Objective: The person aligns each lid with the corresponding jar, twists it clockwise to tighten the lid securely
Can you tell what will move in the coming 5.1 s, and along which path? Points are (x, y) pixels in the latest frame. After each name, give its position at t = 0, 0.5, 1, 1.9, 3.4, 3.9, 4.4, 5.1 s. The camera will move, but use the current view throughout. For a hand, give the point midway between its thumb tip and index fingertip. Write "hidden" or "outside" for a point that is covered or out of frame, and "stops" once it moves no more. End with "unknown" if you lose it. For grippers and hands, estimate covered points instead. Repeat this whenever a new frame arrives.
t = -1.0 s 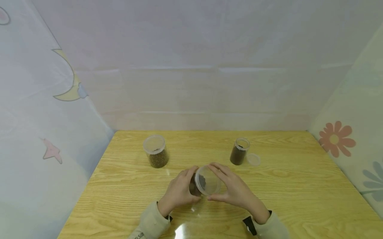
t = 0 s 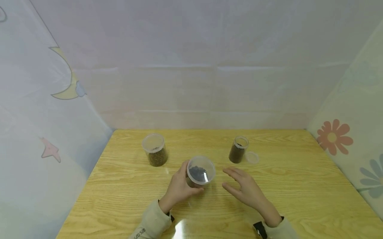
wide clear jar with dark contents: (197, 177) (198, 173) (198, 168) (200, 159) (199, 152) stops
large clear plastic lid: (201, 170) (200, 165) (199, 161) (201, 151) (200, 143) stops
left hand: (202, 176) (203, 172) (203, 167) (204, 158) (203, 150) (203, 149) (202, 149) (198, 155)
right hand: (227, 179) (228, 182) (228, 183) (229, 184) (231, 184) stops

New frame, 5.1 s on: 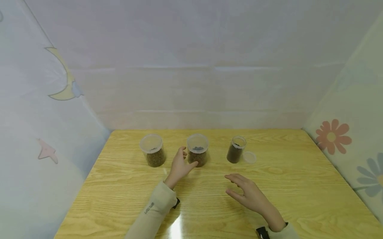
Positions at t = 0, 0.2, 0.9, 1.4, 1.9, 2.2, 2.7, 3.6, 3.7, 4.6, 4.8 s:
left hand: (196, 155) (195, 160) (196, 170) (197, 172) (203, 173) (208, 174) (215, 177) (223, 172) (225, 171) (231, 158) (233, 156)
right hand: (230, 185) (231, 184) (237, 188) (237, 186) (243, 189) (246, 191) (251, 195) stops

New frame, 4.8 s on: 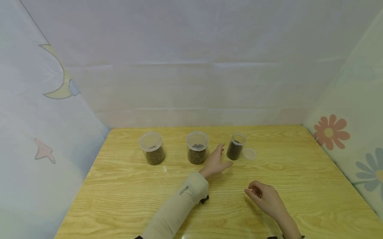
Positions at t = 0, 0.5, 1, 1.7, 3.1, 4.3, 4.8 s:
left hand: (233, 153) (236, 145) (240, 144) (244, 142) stops
right hand: (251, 192) (251, 191) (251, 191) (254, 189) (255, 159) (250, 154) (249, 154)

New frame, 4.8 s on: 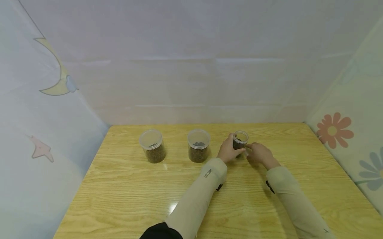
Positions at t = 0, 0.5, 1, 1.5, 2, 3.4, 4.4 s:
narrow clear jar with dark contents: (239, 144) (239, 144) (239, 146) (240, 146) (243, 150) (241, 161) (239, 172)
small clear plastic lid: (250, 151) (250, 152) (252, 153) (255, 158) (259, 159) (257, 170) (257, 178)
left hand: (245, 141) (246, 141) (246, 143) (248, 144) (251, 148) (249, 160) (249, 171)
right hand: (251, 153) (252, 153) (253, 154) (258, 158) (261, 160) (260, 169) (259, 177)

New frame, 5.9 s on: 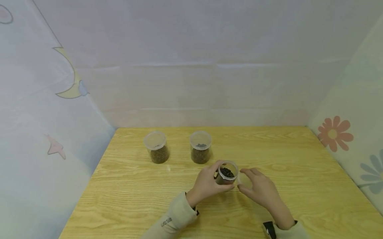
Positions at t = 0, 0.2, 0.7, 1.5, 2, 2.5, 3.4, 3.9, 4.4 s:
narrow clear jar with dark contents: (226, 176) (222, 176) (216, 177) (202, 176) (196, 175) (193, 177) (196, 177) stops
small clear plastic lid: (242, 179) (238, 179) (232, 178) (221, 182) (217, 181) (217, 182) (222, 178) (221, 176) (215, 177)
left hand: (236, 175) (233, 175) (225, 174) (212, 174) (205, 174) (200, 177) (201, 178) stops
right hand: (244, 179) (241, 178) (235, 179) (223, 182) (219, 181) (218, 182) (222, 178) (221, 176) (216, 177)

